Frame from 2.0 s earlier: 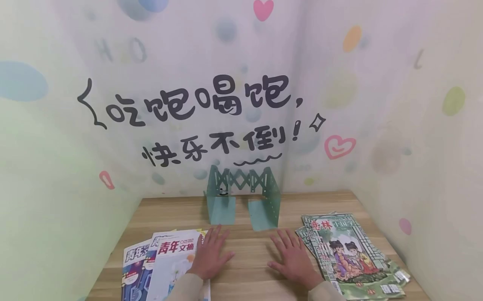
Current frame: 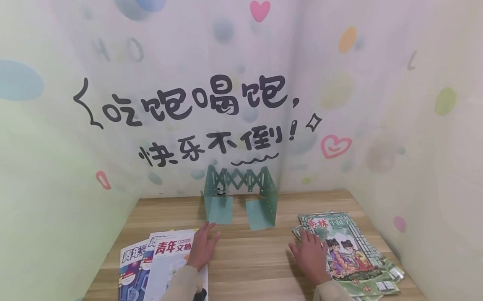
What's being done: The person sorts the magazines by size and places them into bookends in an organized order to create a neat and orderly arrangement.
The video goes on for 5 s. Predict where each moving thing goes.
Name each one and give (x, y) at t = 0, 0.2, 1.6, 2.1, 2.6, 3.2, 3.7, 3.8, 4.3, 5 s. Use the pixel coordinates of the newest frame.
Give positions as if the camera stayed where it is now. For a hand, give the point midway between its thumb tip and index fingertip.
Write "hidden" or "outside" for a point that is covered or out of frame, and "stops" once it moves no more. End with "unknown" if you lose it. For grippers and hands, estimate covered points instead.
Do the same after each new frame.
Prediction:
left hand: (216, 227) (215, 226) (205, 216) (206, 211) (205, 206) (207, 203) (209, 201) (209, 200) (208, 198) (204, 194)
right hand: (295, 235) (299, 235) (311, 241) (310, 241) (310, 242) (313, 241) (315, 245) (315, 244) (314, 239) (316, 238)

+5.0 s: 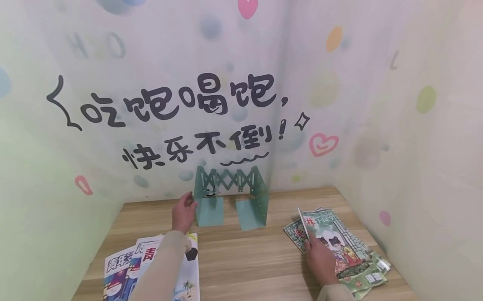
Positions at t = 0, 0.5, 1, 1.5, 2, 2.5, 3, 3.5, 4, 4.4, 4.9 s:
green illustrated magazine: (334, 247) (334, 247) (332, 246) (326, 243) (320, 240) (313, 236) (308, 232) (304, 229) (301, 228) (297, 225) (291, 225)
right hand: (306, 236) (308, 235) (310, 234) (312, 232) (312, 233) (311, 232) (308, 235) (306, 234) (304, 234) (300, 237) (295, 237)

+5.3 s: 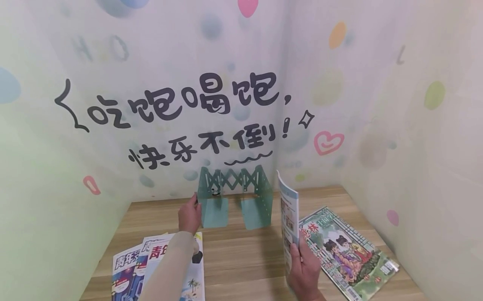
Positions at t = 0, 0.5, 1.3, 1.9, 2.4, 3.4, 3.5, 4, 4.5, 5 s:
green illustrated magazine: (290, 224) (283, 226) (272, 225) (267, 221) (260, 221) (262, 214) (263, 214) (264, 211) (268, 205) (264, 204)
right hand: (294, 237) (288, 238) (282, 229) (275, 225) (272, 226) (270, 216) (271, 215) (273, 214) stops

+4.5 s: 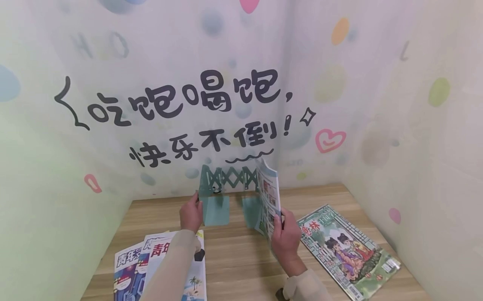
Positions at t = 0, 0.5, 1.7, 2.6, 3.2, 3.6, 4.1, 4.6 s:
green illustrated magazine: (269, 203) (266, 202) (264, 198) (265, 196) (265, 194) (259, 192) (254, 192) (252, 191)
right hand: (276, 212) (277, 212) (271, 207) (270, 206) (270, 207) (265, 207) (262, 207) (260, 207)

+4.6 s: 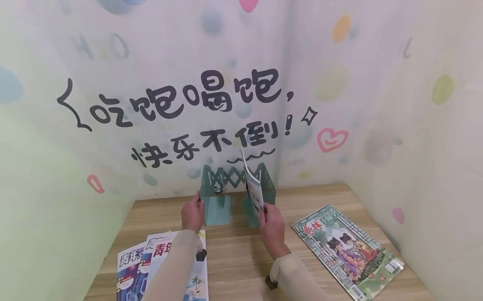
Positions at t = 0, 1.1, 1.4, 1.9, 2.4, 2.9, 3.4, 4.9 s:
green illustrated magazine: (254, 191) (250, 190) (249, 190) (247, 190) stops
right hand: (261, 207) (257, 212) (255, 213) (251, 215) (251, 215) (249, 217) (253, 217) (278, 228)

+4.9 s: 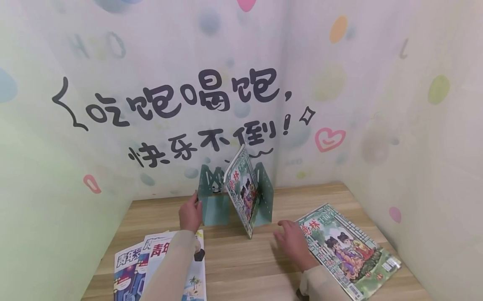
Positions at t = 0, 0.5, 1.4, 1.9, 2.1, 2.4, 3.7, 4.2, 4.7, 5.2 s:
right hand: (276, 227) (280, 229) (290, 235) (300, 236) (304, 237) (306, 237) (308, 237) (307, 234) (305, 228) (309, 228)

